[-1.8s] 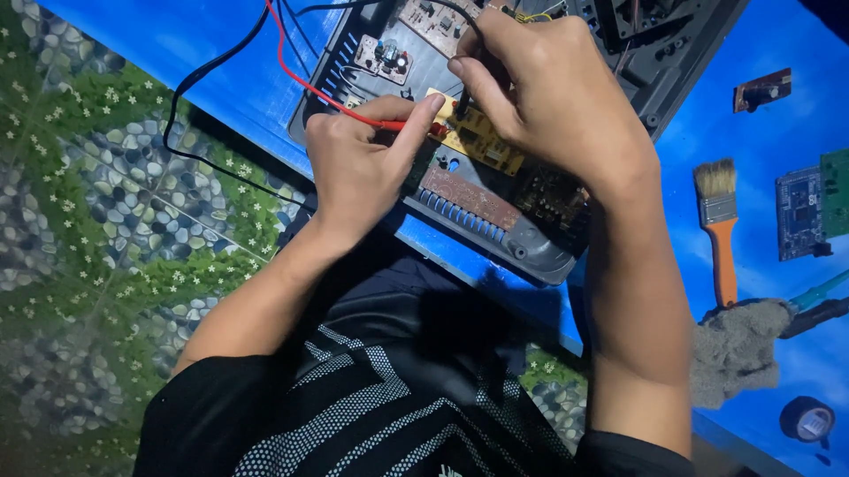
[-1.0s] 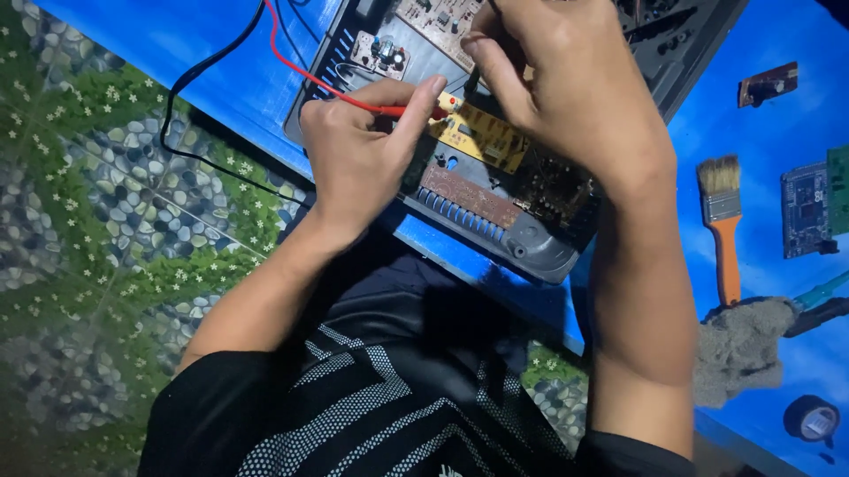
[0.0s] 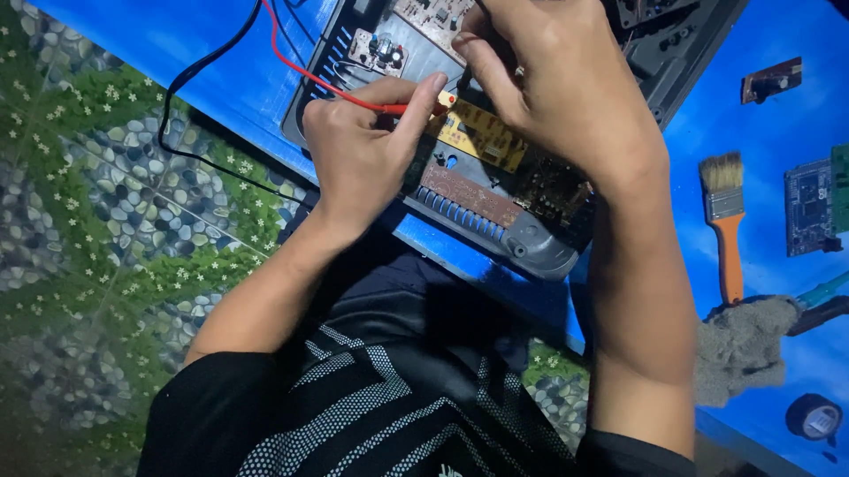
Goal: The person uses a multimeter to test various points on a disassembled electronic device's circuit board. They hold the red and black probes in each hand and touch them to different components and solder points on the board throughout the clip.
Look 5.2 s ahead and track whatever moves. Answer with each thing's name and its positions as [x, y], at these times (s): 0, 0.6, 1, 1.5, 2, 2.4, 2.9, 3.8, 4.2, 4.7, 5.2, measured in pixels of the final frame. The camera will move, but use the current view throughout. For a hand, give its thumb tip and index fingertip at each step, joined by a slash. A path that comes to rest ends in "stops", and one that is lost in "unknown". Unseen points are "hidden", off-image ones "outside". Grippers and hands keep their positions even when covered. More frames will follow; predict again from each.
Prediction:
red multimeter probe: [401, 109] [401, 111] [403, 109] [407, 109] [409, 116] [411, 114] [410, 115] [412, 118] [410, 119] [426, 127] [435, 133]
black multimeter probe: [467, 73] [469, 75] [470, 75] [471, 76] [471, 76] [470, 85] [471, 84] [474, 82] [494, 92] [497, 103] [495, 105]
left hand: [435, 79]/[431, 88] [434, 80]/[433, 90] [438, 82]/[434, 93] [442, 81]/[435, 93] [444, 89]/[443, 92] [444, 86]/[439, 94] [444, 88]/[439, 95] [445, 89]/[443, 98] [446, 92]/[443, 98] [462, 105]/[457, 107] [471, 111]/[464, 120]
right hand: [466, 36]/[472, 23] [470, 41]/[476, 27] [469, 42]/[479, 32] [471, 42]/[473, 26] [472, 40]/[478, 27] [472, 52]/[479, 32] [473, 50]/[480, 30] [478, 50]/[484, 34] [494, 60]/[501, 46] [502, 76]/[515, 58] [498, 76]/[508, 60]

